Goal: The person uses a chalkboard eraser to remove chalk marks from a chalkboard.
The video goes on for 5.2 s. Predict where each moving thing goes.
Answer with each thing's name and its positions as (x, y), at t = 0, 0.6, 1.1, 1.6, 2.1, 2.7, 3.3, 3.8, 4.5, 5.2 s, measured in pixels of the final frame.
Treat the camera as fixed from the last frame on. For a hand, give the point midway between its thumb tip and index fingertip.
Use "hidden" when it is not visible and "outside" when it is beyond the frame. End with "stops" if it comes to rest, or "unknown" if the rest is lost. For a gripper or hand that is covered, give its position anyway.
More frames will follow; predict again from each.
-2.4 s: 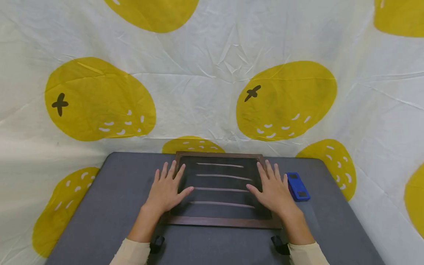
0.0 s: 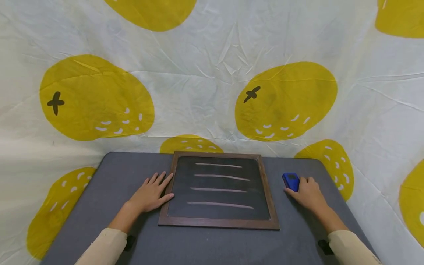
blue chalkboard eraser: (293, 185) (293, 187) (293, 179) (286, 167) (272, 161) (256, 166) (249, 164) (233, 163) (201, 169) (187, 166)
right hand: (299, 186) (299, 188) (298, 179) (290, 167) (276, 161) (260, 164) (252, 165) (235, 164) (201, 168) (189, 166)

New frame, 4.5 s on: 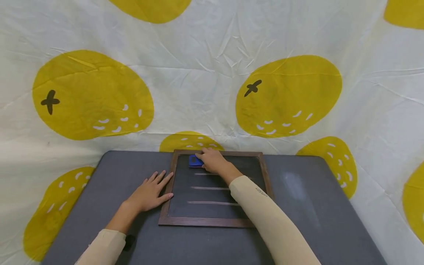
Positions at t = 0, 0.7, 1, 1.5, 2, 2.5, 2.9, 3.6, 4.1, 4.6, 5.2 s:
blue chalkboard eraser: (200, 161) (187, 158) (191, 158) (214, 159) (238, 163) (246, 164) (245, 163) (228, 161) (207, 159) (192, 157) (188, 157)
right hand: (201, 161) (189, 158) (194, 158) (217, 159) (242, 163) (250, 164) (248, 163) (230, 161) (209, 159) (193, 157) (189, 157)

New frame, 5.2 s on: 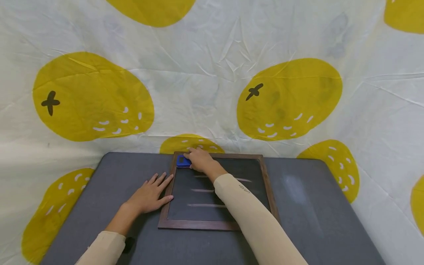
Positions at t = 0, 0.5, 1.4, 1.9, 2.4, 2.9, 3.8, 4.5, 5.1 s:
blue chalkboard eraser: (188, 161) (187, 163) (209, 164) (232, 164) (246, 163) (247, 165) (249, 180) (241, 179) (217, 177)
right hand: (189, 161) (189, 164) (212, 165) (236, 165) (249, 163) (250, 166) (252, 182) (243, 180) (219, 178)

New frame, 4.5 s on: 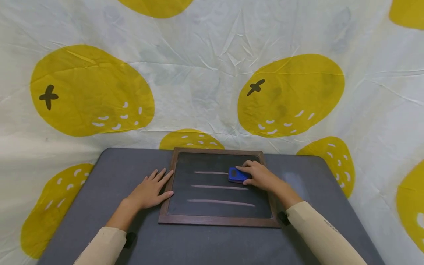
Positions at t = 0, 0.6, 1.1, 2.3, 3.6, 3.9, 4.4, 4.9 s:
blue chalkboard eraser: (240, 175) (217, 173) (195, 170) (204, 173) (248, 174) (245, 174) (221, 171) (196, 169)
right hand: (243, 176) (219, 173) (196, 171) (206, 173) (251, 174) (247, 173) (224, 172) (197, 169)

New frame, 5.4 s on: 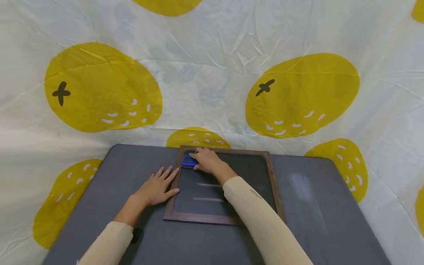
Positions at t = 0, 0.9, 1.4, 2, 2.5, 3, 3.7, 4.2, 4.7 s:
blue chalkboard eraser: (192, 162) (198, 168) (228, 169) (253, 172) (255, 175) (257, 188) (243, 185) (207, 181) (190, 178)
right hand: (195, 162) (201, 169) (231, 170) (256, 172) (259, 176) (261, 190) (245, 187) (209, 183) (192, 178)

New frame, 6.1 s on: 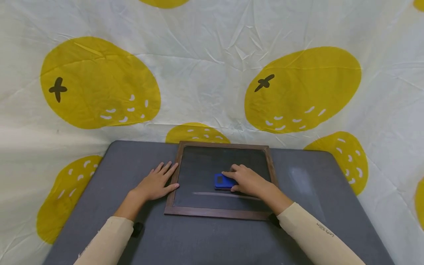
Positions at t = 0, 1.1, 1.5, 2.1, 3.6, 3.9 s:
blue chalkboard eraser: (227, 182) (256, 183) (245, 182) (207, 178) (193, 179) (207, 183)
right hand: (230, 183) (260, 184) (248, 184) (209, 180) (195, 179) (209, 183)

